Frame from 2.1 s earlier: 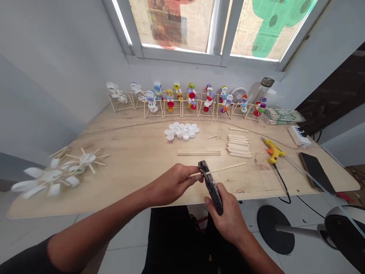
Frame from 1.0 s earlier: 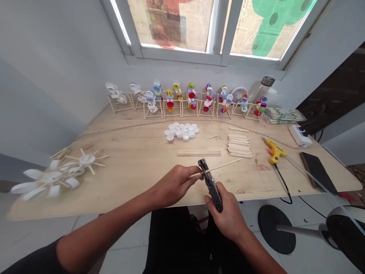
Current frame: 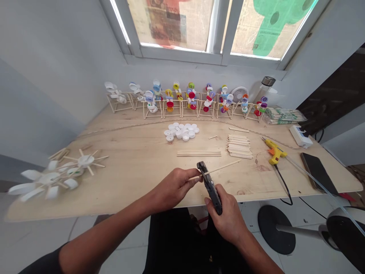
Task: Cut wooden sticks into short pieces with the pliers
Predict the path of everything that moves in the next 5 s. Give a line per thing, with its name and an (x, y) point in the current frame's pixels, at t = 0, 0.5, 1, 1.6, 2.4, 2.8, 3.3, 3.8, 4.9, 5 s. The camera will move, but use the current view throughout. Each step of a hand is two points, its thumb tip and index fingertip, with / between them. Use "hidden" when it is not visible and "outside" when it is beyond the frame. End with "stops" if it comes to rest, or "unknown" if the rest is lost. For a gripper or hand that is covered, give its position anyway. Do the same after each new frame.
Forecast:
black cutting pliers: (209, 186) (209, 183) (210, 188) (209, 184) (208, 183) (207, 180) (206, 182) (207, 182) (224, 174) (224, 174)
thin wooden stick: (213, 170) (213, 167) (213, 173) (212, 169) (211, 169) (210, 165) (209, 167) (209, 168) (178, 141) (177, 132)
left hand: (199, 179)/(204, 184) (195, 177)/(199, 173) (201, 179)/(205, 188) (198, 178)/(202, 185) (198, 176)/(202, 182) (195, 174)/(196, 173) (197, 175)/(201, 181) (198, 175)/(202, 184) (181, 142)/(182, 146) (180, 134)/(180, 138)
right hand: (208, 200)/(212, 202) (207, 196)/(211, 200) (209, 202)/(212, 202) (209, 199)/(212, 199) (207, 197)/(209, 198) (206, 194)/(210, 196) (207, 196)/(209, 197) (207, 197)/(208, 195) (216, 189)/(217, 193) (216, 188)/(216, 191)

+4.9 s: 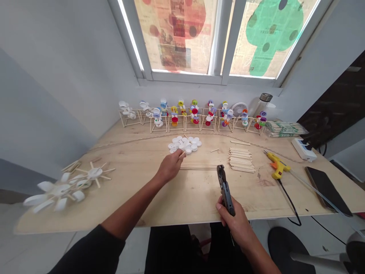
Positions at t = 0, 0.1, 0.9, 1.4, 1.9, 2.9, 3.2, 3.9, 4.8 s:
thin wooden stick: (181, 155) (180, 146) hidden hidden hidden (178, 140) (182, 144) (182, 151) (215, 152)
short wooden stick piece: hidden hidden hidden hidden hidden (183, 149) (184, 154) (187, 155) (216, 155)
left hand: (184, 155)/(184, 160) (183, 148)/(183, 151) (186, 137)/(186, 136) unknown
right hand: (217, 204)/(218, 208) (218, 203)/(218, 207) (218, 196)/(216, 201) (219, 196)/(216, 202) (218, 197)/(215, 201) (214, 199)/(214, 203) (215, 200)/(214, 203) (215, 203)/(215, 204) (222, 205)/(221, 205)

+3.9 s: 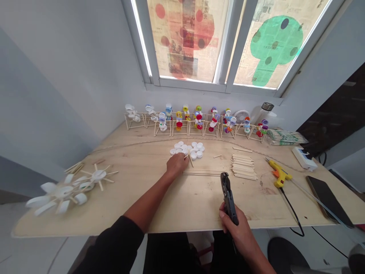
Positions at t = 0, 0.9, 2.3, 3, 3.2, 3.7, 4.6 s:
black cutting pliers: (229, 197) (234, 198) (241, 202) (239, 205) stops
thin wooden stick: (186, 156) (218, 158) hidden hidden hidden hidden hidden
short wooden stick piece: (190, 160) (220, 161) hidden hidden hidden hidden hidden
thin wooden stick: hidden hidden (210, 176) (209, 178) (209, 178) (178, 160) (177, 172)
left hand: (186, 159)/(184, 162) (216, 164)/(212, 165) (196, 174)/(197, 174) (194, 178)/(196, 179) (194, 177)/(196, 177) (181, 169)/(184, 165) (189, 182)/(191, 180)
right hand: (220, 210)/(219, 211) (227, 212)/(226, 212) (232, 218)/(229, 215) (229, 222)/(227, 217) (230, 224)/(227, 217) (231, 224)/(227, 218) (228, 223)/(226, 218)

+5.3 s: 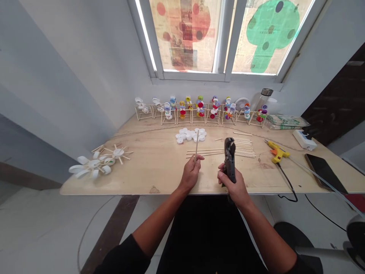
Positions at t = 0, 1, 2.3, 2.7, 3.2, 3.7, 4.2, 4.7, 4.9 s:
black cutting pliers: (230, 159) (207, 159) (226, 165) (227, 165) (225, 165) (222, 165) (219, 168) stops
thin wooden stick: (197, 146) (211, 147) (193, 151) (194, 152) (193, 153) (194, 151) (198, 147) (212, 149) (218, 151)
left hand: (200, 162)/(203, 161) (208, 167)/(211, 163) (194, 164)/(195, 168) (195, 166)/(196, 169) (194, 166)/(195, 169) (194, 165)/(195, 169) (195, 163)/(194, 168) (192, 165)/(195, 168) (192, 164)/(197, 168)
right hand: (219, 173)/(220, 169) (205, 168)/(205, 159) (215, 175)/(216, 169) (216, 176)/(217, 169) (214, 177)/(215, 170) (212, 177)/(213, 170) (216, 179)/(217, 173) stops

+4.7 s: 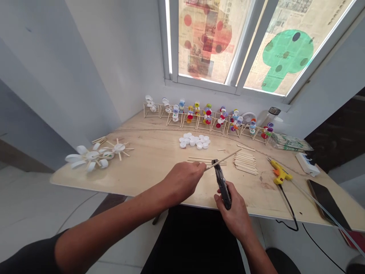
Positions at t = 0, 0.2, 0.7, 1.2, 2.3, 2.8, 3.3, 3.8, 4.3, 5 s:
thin wooden stick: (220, 161) (226, 165) (229, 171) (227, 170) (227, 168) (229, 167) (225, 164) (223, 164) (222, 165) (227, 171)
left hand: (197, 175)/(199, 179) (197, 175)/(202, 179) (200, 173)/(202, 176) (199, 172)/(201, 175) (201, 175)/(204, 177) (202, 170)/(203, 174) (205, 167)/(208, 168) (208, 166)/(211, 166) (208, 169)/(210, 165) (208, 175)/(214, 171)
right hand: (219, 195)/(219, 186) (219, 196)/(219, 185) (218, 197)/(218, 185) (215, 194)/(215, 192) (212, 192)/(215, 198) (213, 190)/(216, 197) (213, 186)/(215, 192) (210, 186)/(213, 193) (210, 187)/(212, 193) (211, 196)/(212, 195)

